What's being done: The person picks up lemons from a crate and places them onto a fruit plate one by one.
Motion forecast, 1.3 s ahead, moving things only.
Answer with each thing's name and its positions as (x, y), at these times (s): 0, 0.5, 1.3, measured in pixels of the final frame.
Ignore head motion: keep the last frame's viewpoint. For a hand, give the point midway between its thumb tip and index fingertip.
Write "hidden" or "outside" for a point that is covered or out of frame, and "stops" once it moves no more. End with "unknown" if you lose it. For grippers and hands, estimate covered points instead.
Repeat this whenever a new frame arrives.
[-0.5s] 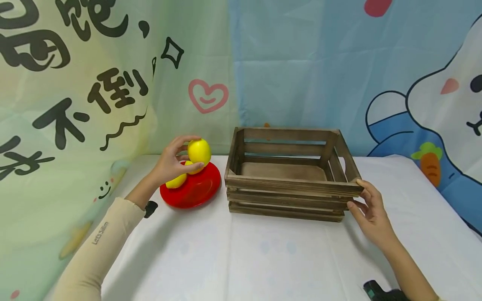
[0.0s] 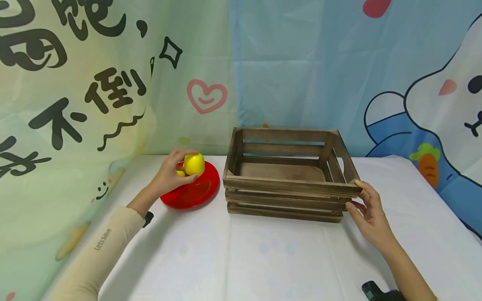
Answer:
yellow lemon: (194, 165) (194, 175) (196, 178)
left hand: (210, 164) (212, 175) (211, 179)

